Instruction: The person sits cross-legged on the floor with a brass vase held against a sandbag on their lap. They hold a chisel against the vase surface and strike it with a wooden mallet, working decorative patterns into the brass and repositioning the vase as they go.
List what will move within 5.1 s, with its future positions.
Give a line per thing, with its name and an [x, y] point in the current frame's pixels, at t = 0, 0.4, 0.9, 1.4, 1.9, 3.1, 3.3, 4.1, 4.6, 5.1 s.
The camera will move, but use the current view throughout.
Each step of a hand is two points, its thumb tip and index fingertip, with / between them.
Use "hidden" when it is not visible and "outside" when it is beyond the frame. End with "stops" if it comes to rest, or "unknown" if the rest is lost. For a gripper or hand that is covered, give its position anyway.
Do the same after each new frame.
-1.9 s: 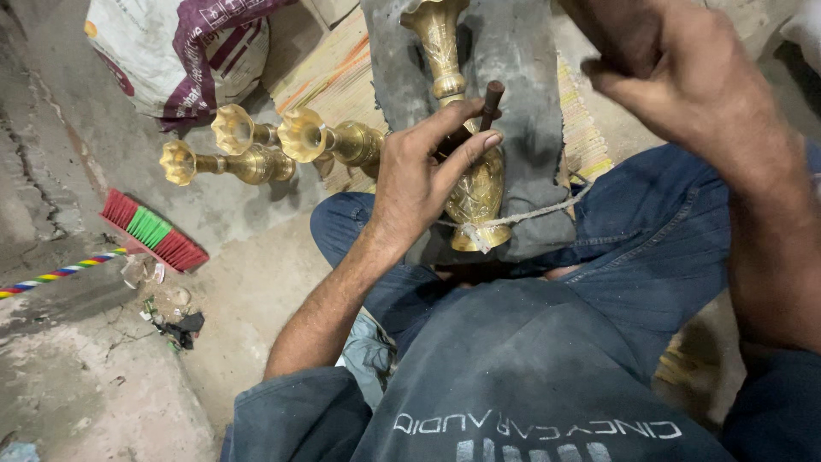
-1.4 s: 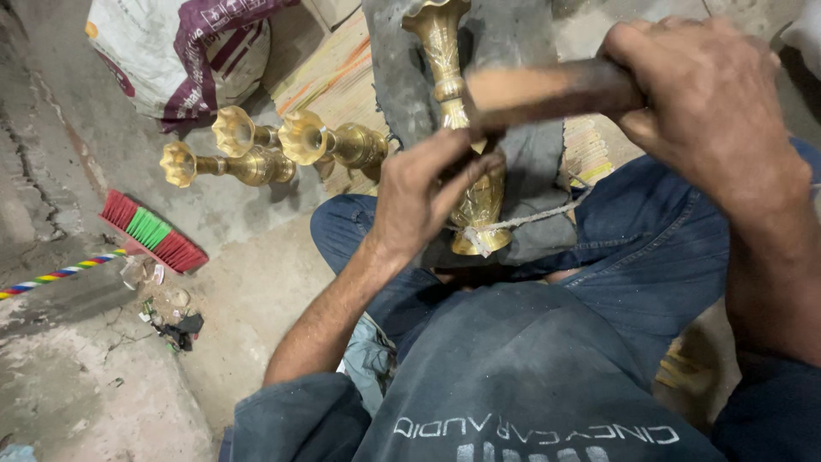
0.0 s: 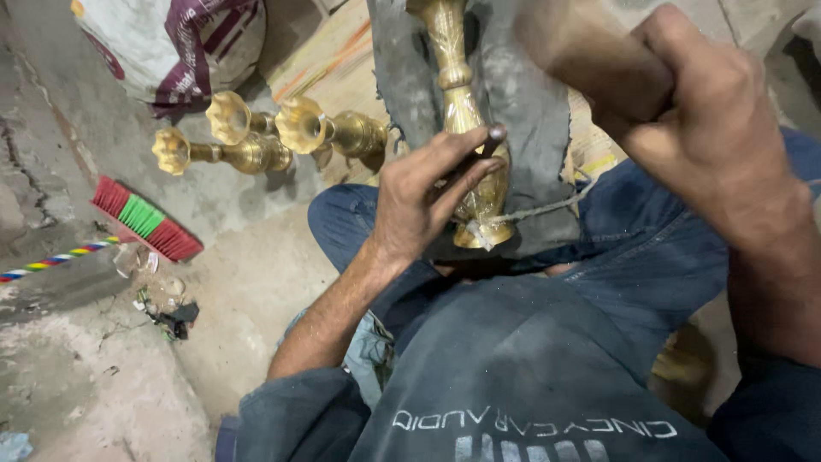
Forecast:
wooden mallet: [609, 67] [597, 74] [562, 72] [538, 89] [488, 88] [501, 118] [508, 119] [510, 140] [527, 147] [548, 145]
metal chisel: [490, 144] [490, 137] [475, 137] [451, 165] [445, 149] [445, 175] hidden hidden hidden hidden
left hand: [491, 172]/[489, 130] [488, 167]/[480, 128] [479, 165]/[469, 130] [460, 171]/[450, 150] [466, 170]/[444, 151] [452, 167]/[437, 164] [454, 169]/[437, 167] [453, 183]/[433, 174] [459, 188]/[449, 181] [426, 181]/[397, 162]
right hand: [601, 103]/[635, 63] [621, 95]/[644, 65] [606, 103]/[626, 55] [613, 65]/[595, 46] [557, 70]/[547, 36] [557, 75]/[527, 44] [559, 74]/[544, 33] [591, 87]/[587, 83] [577, 100]/[583, 84] [591, 139]/[590, 101]

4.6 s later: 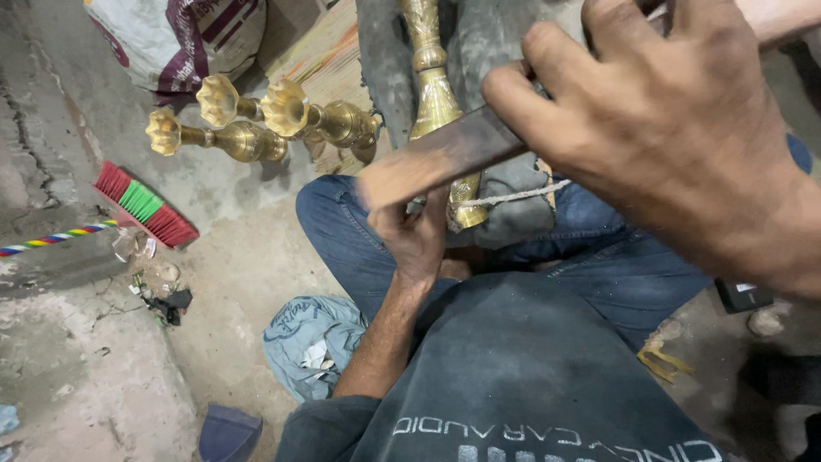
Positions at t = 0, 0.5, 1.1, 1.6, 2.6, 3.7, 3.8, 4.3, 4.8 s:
wooden mallet: [494, 131] [522, 134] [440, 107] [442, 108] [402, 129] [482, 71] [495, 82] [479, 87] [457, 103]
metal chisel: hidden hidden [371, 163] [451, 165] [438, 164] [445, 145] [450, 156] [444, 149] [439, 162]
engraved brass vase: [440, 109] [440, 109] [448, 111] [406, 116] stops
left hand: [441, 180]/[430, 171] [407, 170]/[379, 151] [376, 157]/[368, 150] [455, 163]/[443, 157] [454, 165]/[448, 163] [466, 162]/[452, 140] [464, 160]/[450, 142] [469, 164]/[451, 143] [462, 170]/[445, 161]
right hand: [543, 85]/[546, 68] [565, 130]/[560, 90] [449, 165]/[482, 81] [491, 79]/[452, 61] [469, 93]/[408, 67] [520, 77]/[536, 41] [533, 43]/[526, 10] [520, 69]/[529, 47] [502, 118]/[501, 68]

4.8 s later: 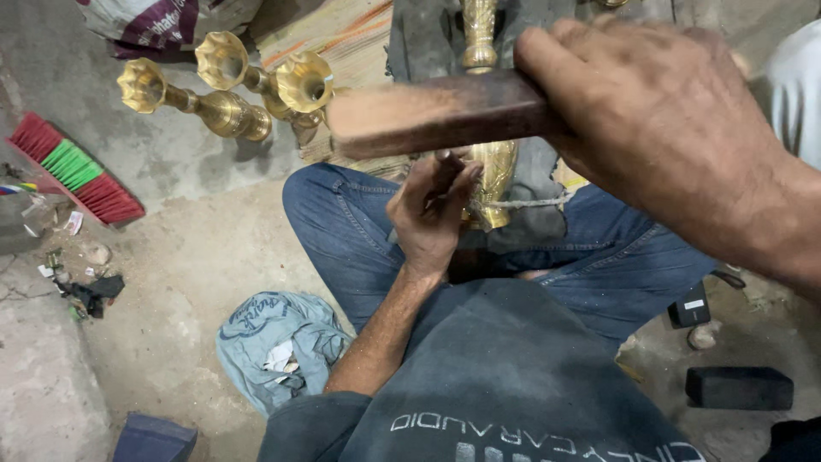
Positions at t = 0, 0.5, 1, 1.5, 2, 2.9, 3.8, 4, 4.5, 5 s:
wooden mallet: [500, 105] [517, 121] [506, 140] [519, 132] [544, 145] [552, 31] [465, 67] [466, 96] [455, 67] [501, 49]
metal chisel: [452, 163] hidden hidden hidden hidden [428, 133] [447, 149] [446, 147] [442, 145] [449, 138]
left hand: [473, 174]/[458, 163] [466, 177]/[448, 169] [469, 186]/[456, 174] [473, 186]/[455, 169] [480, 196]/[466, 176] [434, 140]/[417, 111] [467, 149]/[445, 149] [468, 156]/[456, 153] [459, 141]/[444, 142] [464, 142]/[447, 123]
right hand: [542, 126]/[553, 78] [596, 84]/[581, 68] [581, 119]/[570, 91] [565, 136]/[570, 94] [593, 123]/[603, 104] [574, 27]/outside [529, 34]/[513, 5] [562, 44]/[506, 1] [522, 37]/outside outside

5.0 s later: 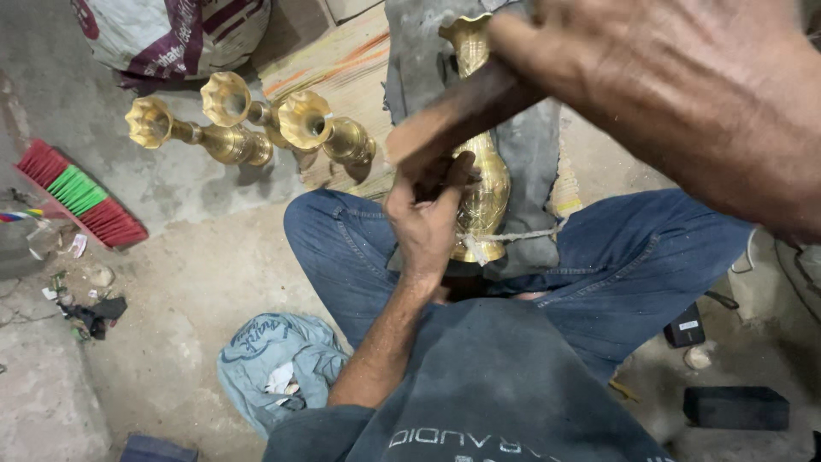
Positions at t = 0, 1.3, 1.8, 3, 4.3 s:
wooden mallet: [494, 92] [553, 74] [564, 79] [585, 44] [502, 130]
metal chisel: [446, 167] [472, 145] [478, 145] [498, 142] [452, 128]
left hand: [461, 171]/[444, 153] [478, 159]/[472, 129] [488, 158]/[477, 131] [501, 172]/[490, 140] [465, 150]/[462, 118]
right hand: [574, 44]/[530, 16] [590, 63]/[595, 34] [608, 81]/[613, 46] [617, 100]/[628, 67] [475, 206]/[497, 125]

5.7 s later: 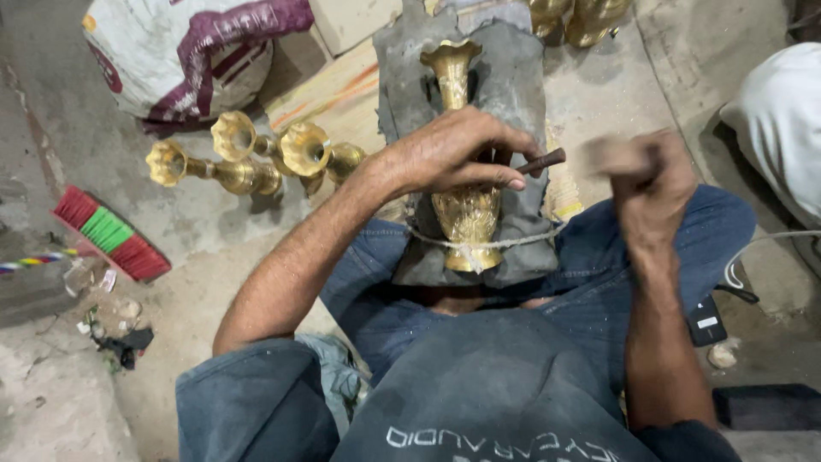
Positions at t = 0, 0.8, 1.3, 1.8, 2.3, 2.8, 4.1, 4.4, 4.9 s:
wooden mallet: [626, 159] [637, 140] [590, 134] [600, 111] [623, 73] [596, 81] [609, 60] [556, 109] [488, 36]
metal chisel: [536, 163] [530, 154] [514, 147] [503, 141] [492, 138] [483, 139] [473, 150] [465, 157] [434, 151]
left hand: [520, 191]/[536, 157] [518, 186]/[530, 152] [509, 175]/[518, 140] [495, 171]/[500, 137] [489, 168]/[488, 132] [481, 171]/[479, 134] [469, 179]/[465, 146] [465, 183]/[456, 150] [454, 162]/[438, 149]
right hand: [612, 147]/[630, 147] [597, 157]/[613, 158] [606, 173]/[625, 154] [620, 135]/[624, 119] [588, 121]/[623, 104] [589, 136]/[608, 105] [581, 117]/[597, 67] [590, 120]/[608, 92] [532, 58]/[524, 13]

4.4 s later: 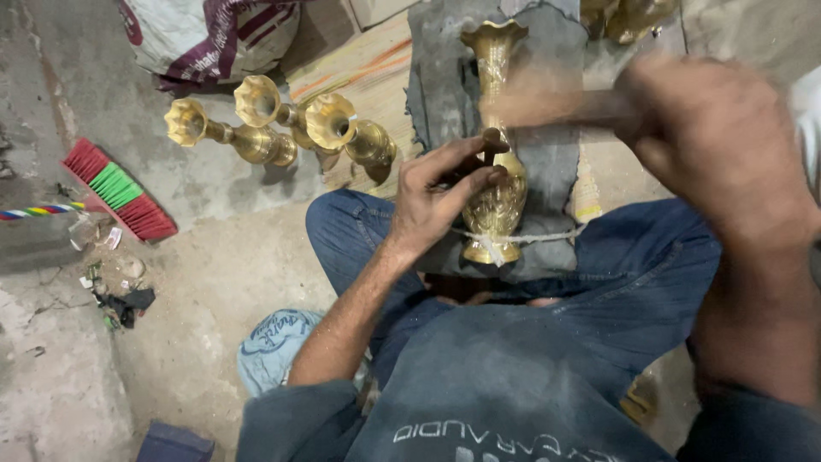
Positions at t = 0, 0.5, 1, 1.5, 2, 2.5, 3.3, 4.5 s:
wooden mallet: [590, 108] [532, 24] [481, 48] [506, 71] [527, 73] [545, 78] [570, 84] [590, 82]
metal chisel: [490, 148] [459, 139] [460, 149] [456, 144] [468, 142] [474, 132] [482, 141] [493, 155]
left hand: [487, 174]/[482, 140] [479, 152]/[463, 138] [478, 162]/[462, 154] [480, 159]/[459, 148] [483, 160]/[467, 141] [493, 155]/[472, 142] [493, 159]/[477, 143] [501, 181]/[493, 148]
right hand: [624, 122]/[647, 95] [573, 51]/[573, 3] [559, 36]/[535, 16] [568, 58]/[556, 15] [590, 48]/[581, 22] unknown

